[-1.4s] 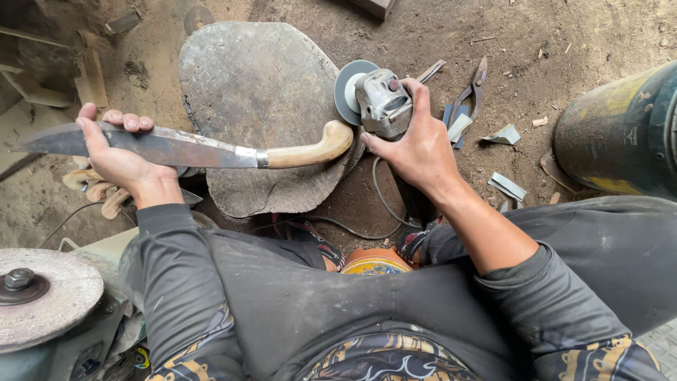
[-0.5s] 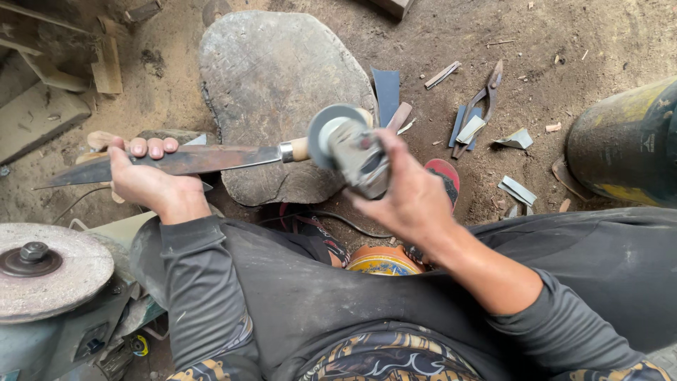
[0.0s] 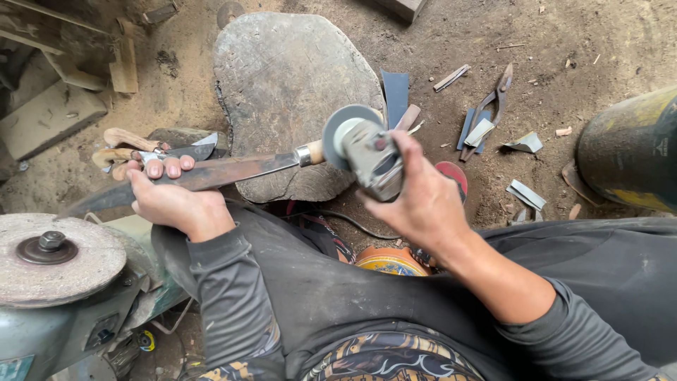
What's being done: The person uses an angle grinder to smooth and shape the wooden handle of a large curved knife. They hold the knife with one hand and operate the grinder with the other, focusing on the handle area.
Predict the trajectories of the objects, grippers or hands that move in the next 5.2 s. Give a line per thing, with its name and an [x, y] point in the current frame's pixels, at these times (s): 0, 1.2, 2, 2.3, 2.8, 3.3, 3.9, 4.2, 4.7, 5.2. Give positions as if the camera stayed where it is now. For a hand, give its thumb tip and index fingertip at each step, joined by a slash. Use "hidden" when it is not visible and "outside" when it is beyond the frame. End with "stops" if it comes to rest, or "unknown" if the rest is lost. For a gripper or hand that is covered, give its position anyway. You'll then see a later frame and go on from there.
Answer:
large curved knife with wooden handle: [235, 170] [233, 181] [238, 182] [237, 198] [268, 217] [284, 188] [285, 193] [285, 197] stops
angle grinder: [376, 161] [361, 172] [378, 163] [438, 123] [437, 123] [390, 164] [400, 152] [394, 161] [385, 167] [404, 147]
left hand: [128, 167]/[136, 162] [136, 188]/[146, 185] [139, 190]/[148, 188] [144, 219]/[169, 201] [305, 246]/[280, 201] [296, 195]/[288, 197] [298, 197]/[291, 195] [298, 200]/[293, 196] [298, 201]/[296, 197] [298, 203]/[291, 201]
right hand: [360, 196]/[394, 132] [351, 206]/[381, 141] [367, 202]/[399, 137] [411, 147]/[461, 97] [407, 152]/[461, 96] [386, 202]/[409, 129] [384, 186]/[417, 120] [383, 196]/[413, 129] [382, 207]/[404, 133] [387, 180]/[421, 119]

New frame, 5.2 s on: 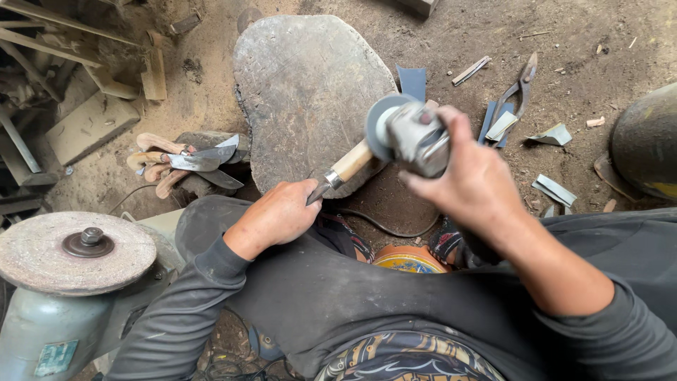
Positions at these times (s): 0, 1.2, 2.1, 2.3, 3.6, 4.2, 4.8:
large curved knife with wooden handle: [309, 199] [302, 192] [298, 200] [297, 200] [297, 212] stops
angle grinder: [421, 142] [371, 169] [414, 132] [369, 175] [383, 148] [357, 172] [396, 133]
right hand: [404, 176]/[438, 111] [371, 211]/[390, 134] [392, 167]/[436, 95] [369, 209]/[389, 137] [371, 184]/[400, 118] [358, 204]/[373, 134] [377, 165]/[410, 105]

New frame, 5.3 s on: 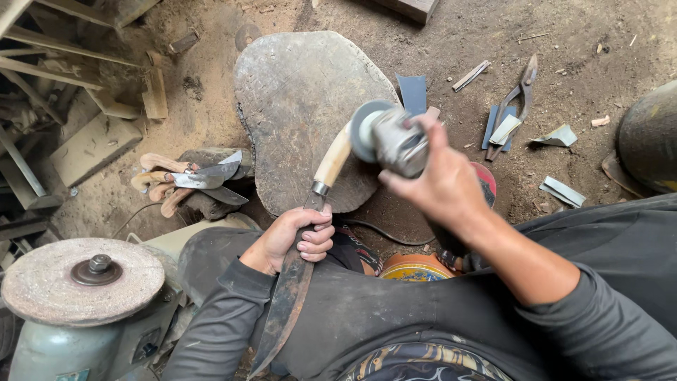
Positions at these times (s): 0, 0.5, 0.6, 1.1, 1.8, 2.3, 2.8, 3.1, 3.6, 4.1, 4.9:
large curved knife with wooden handle: [305, 230] [304, 232] [304, 232] [321, 208] [324, 208] [325, 210] [323, 212] [323, 213] [322, 212] [322, 212] [330, 219]
angle grinder: [402, 146] [381, 159] [409, 132] [455, 111] [463, 113] [400, 152] [458, 121] [388, 165] [444, 125] [458, 115] [405, 145]
left hand: [326, 215]/[314, 225] [326, 217]/[314, 229] [327, 217]/[314, 226] [347, 194]/[334, 201] [348, 195]/[336, 199] [348, 197]/[334, 205] [347, 199]/[335, 204] [349, 198]/[334, 206] [345, 195]/[336, 207] [346, 194]/[344, 205] [350, 200]/[349, 208]
right hand: [383, 178]/[415, 121] [370, 195]/[394, 131] [392, 164]/[433, 107] [425, 129]/[478, 78] [436, 130]/[480, 88] [394, 194]/[416, 129] [438, 130]/[471, 99] [387, 203]/[403, 142] [420, 153]/[465, 101] [431, 138]/[482, 90] [390, 179]/[421, 118]

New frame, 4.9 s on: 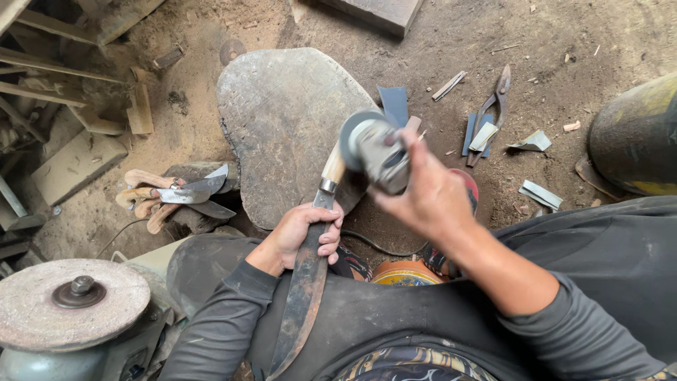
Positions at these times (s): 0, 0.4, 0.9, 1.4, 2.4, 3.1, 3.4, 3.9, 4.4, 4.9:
large curved knife with wooden handle: [315, 232] [311, 228] [308, 228] [307, 227] [286, 210] [280, 206] [281, 205] [284, 205] [282, 202] [266, 185]
angle grinder: [384, 158] [416, 139] [413, 139] [418, 130] [421, 111] [422, 124] [404, 145] [397, 146] [408, 146] [422, 117]
left hand: [335, 212]/[334, 220] [331, 210]/[329, 219] [328, 208]/[330, 217] [327, 207]/[327, 218] [311, 190]/[307, 198] [309, 187]/[305, 196] [308, 188]/[306, 196] [312, 189]/[306, 203] [308, 188]/[303, 199] [296, 177]/[289, 187]
right hand: [371, 191]/[398, 132] [398, 170]/[436, 113] [398, 168]/[432, 117] [400, 157]/[439, 105] [397, 139]/[442, 83] [401, 154]/[444, 98] [390, 177]/[424, 120] [388, 182]/[420, 121] [394, 178]/[428, 122] [400, 146]/[442, 92]

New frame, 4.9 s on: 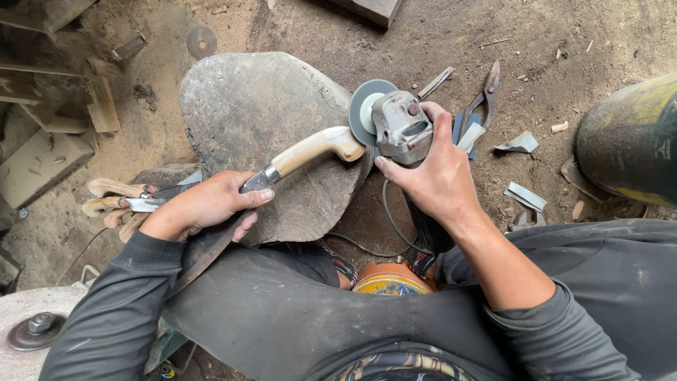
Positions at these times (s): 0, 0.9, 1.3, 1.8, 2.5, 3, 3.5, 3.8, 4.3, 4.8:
large curved knife with wooden handle: [239, 204] [255, 214] [258, 212] [264, 211] [253, 195] [248, 195] [251, 194] [251, 197] stops
angle grinder: [403, 131] [413, 150] [417, 143] [353, 192] [417, 151] [426, 155] [375, 174] [422, 153] [376, 172] [423, 151]
left hand: [271, 195]/[264, 204] [284, 206]/[280, 208] [285, 206]/[271, 200] [282, 209]/[266, 205] [268, 199]/[261, 191] [268, 195]/[259, 190] [268, 197]/[260, 188] [268, 196]/[260, 188] [264, 199]/[261, 193] [261, 200]/[261, 191]
right hand: [380, 162]/[425, 105] [391, 170]/[431, 121] [393, 160]/[433, 117] [346, 232]/[369, 159] [396, 179]/[429, 119] [405, 171]/[435, 127] [367, 216]/[394, 143] [401, 175]/[436, 118] [369, 214]/[400, 144] [404, 165]/[429, 124]

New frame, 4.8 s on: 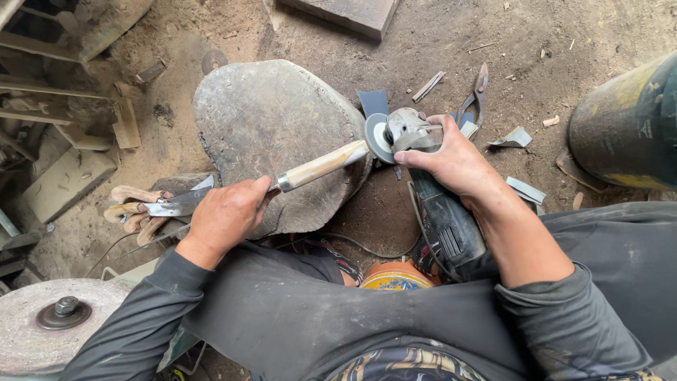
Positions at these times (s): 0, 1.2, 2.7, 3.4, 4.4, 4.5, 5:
large curved knife with wooden handle: [255, 198] [271, 218] [277, 244] [285, 249] [295, 252] stops
angle grinder: [417, 146] [355, 179] [395, 129] [391, 138] [336, 186] [330, 201] [339, 183]
left hand: [265, 197]/[264, 189] [286, 214]/[271, 213] [300, 219]/[300, 224] [306, 223]/[290, 210] [318, 227]/[298, 214] stops
right hand: [397, 158]/[422, 121] [348, 217]/[372, 151] [378, 159]/[417, 105] [374, 170]/[412, 113] [338, 220]/[350, 159] [340, 236]/[343, 167] [339, 217]/[353, 159]

